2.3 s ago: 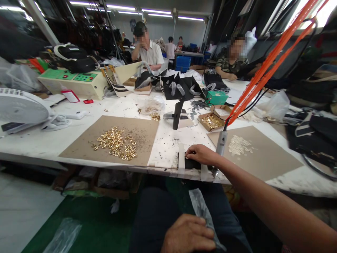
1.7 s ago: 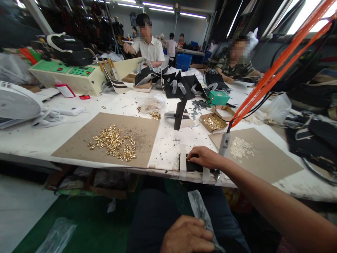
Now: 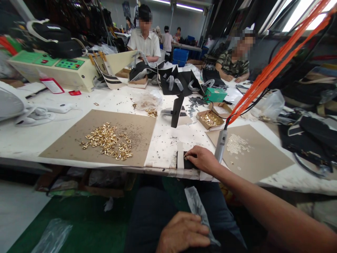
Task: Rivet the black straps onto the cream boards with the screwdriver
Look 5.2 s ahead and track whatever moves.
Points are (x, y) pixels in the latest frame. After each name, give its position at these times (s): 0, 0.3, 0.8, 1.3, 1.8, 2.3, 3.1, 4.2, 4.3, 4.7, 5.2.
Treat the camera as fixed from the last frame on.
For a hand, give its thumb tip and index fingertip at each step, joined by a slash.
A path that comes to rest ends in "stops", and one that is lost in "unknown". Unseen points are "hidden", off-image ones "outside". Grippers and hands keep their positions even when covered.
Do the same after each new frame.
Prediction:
cream board with black straps and a metal stud: (216, 246) (221, 251) outside (211, 237) (195, 206) (194, 195) (193, 195) (190, 184) (193, 184) (193, 183) (193, 180)
left hand: outside/(210, 246) outside/(212, 245) outside (202, 228)/(200, 217) (189, 171)/(187, 166) (188, 166)/(188, 165) (186, 156)/(186, 154) (190, 156)/(189, 146) (191, 157)/(188, 150) (190, 157)/(185, 151) (190, 157)/(184, 151)
right hand: (189, 157)/(186, 158) (189, 158)/(185, 159) (189, 158)/(188, 158) (201, 156)/(195, 155) (193, 168)/(193, 168) (194, 165)/(192, 166) (190, 153)/(191, 154) (190, 152)/(191, 153) (191, 151)/(191, 152) (230, 157)/(226, 155) (241, 154)/(238, 154)

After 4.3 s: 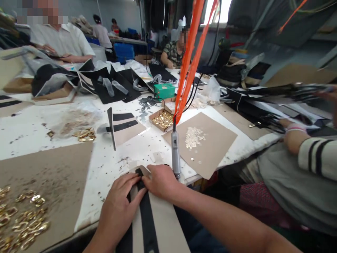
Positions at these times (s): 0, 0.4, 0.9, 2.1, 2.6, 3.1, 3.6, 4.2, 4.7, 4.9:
cream board with black straps and a metal stud: (152, 226) (153, 221) (153, 217) (149, 204) (149, 229) (153, 243) (154, 243) (154, 241) (154, 245) (153, 248)
grey electric screwdriver: (176, 153) (176, 153) (176, 153) (176, 153) (176, 153) (176, 153) (176, 153) (173, 157) (147, 154) (139, 155)
small pale washer: hidden hidden hidden hidden (188, 154) (140, 184) (139, 186) stops
left hand: (143, 188)/(140, 179) (143, 188)/(137, 180) (142, 189)/(136, 180) (136, 197)/(135, 186) (139, 197)/(137, 187) (142, 199)/(137, 187) (142, 197)/(137, 186) (143, 195)/(138, 186) (143, 197)/(138, 186) (144, 197)/(138, 186)
right hand: (143, 177)/(146, 175) (181, 173)/(177, 171) (198, 152)/(196, 152) (193, 151)/(192, 154) (189, 158)/(188, 161) (142, 187)/(141, 190) (141, 186)/(142, 185) (167, 163)/(170, 161) (127, 164)/(136, 163) (115, 173)/(126, 173)

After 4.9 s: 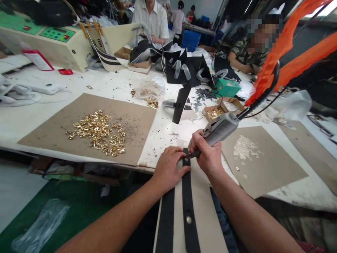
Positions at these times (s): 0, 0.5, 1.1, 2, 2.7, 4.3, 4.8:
cream board with black straps and a metal stud: (190, 209) (190, 212) (190, 214) (186, 203) (189, 200) outside hidden
cream board with black straps: (184, 106) (184, 106) (184, 106) (184, 106) (184, 106) (184, 106) (175, 113)
grey electric screwdriver: (216, 131) (211, 132) (204, 133) (211, 130) (238, 150) (229, 153) (229, 153)
left hand: (188, 169)/(187, 157) (189, 169)/(188, 158) (190, 167)/(188, 157) (188, 169)/(188, 158) (188, 164)/(188, 156) (187, 192)/(181, 184) (129, 189)/(141, 180)
right hand: (193, 135)/(195, 141) (187, 139)/(191, 146) (183, 145)/(187, 146) (198, 134)/(195, 139) (236, 144)/(233, 147) (262, 151)/(239, 140) (177, 116)/(172, 115)

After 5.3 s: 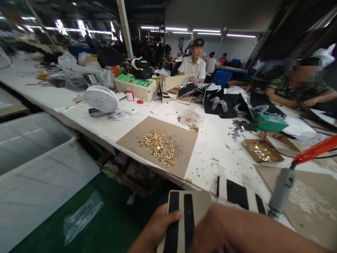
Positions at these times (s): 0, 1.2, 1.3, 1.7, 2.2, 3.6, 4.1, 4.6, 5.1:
cream board with black straps: (187, 228) (202, 251) (201, 251) (207, 251) (209, 250) outside outside (249, 239) (249, 237)
left hand: (183, 213)/(186, 206) (190, 219)/(190, 211) (192, 220)/(190, 211) (198, 221)/(195, 212) (199, 220)/(196, 212) (219, 214)/(214, 207) (240, 215)/(230, 207) (237, 184)/(233, 181) (231, 179)/(229, 180)
right hand: outside (232, 180)/(229, 180) (232, 182)/(230, 183) (239, 186)/(236, 182) (236, 184)/(232, 183) (251, 187)/(245, 179) (261, 219)/(245, 210) (244, 183)/(241, 184) (240, 180)/(237, 183)

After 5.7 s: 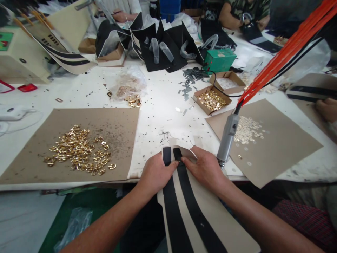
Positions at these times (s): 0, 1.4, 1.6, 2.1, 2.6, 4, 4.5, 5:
cream board with black straps: (196, 211) (189, 182) (189, 182) (187, 181) (188, 189) (187, 192) (186, 189) (189, 197)
grey electric screwdriver: (227, 139) (227, 139) (227, 139) (227, 139) (227, 139) (227, 139) (225, 142) (216, 138)
small pale washer: hidden hidden hidden (248, 141) (259, 145) (179, 163) stops
left hand: (177, 161)/(177, 157) (183, 163)/(177, 153) (183, 163)/(176, 152) (182, 164)/(176, 153) (180, 167)/(178, 158) (180, 168)/(179, 160) stops
right hand: (184, 157)/(185, 158) (257, 143)/(252, 139) (251, 142)/(247, 140) (250, 145)/(245, 144) (261, 147)/(256, 151) (236, 155)/(235, 146) (223, 139)/(222, 143) (201, 153)/(192, 138)

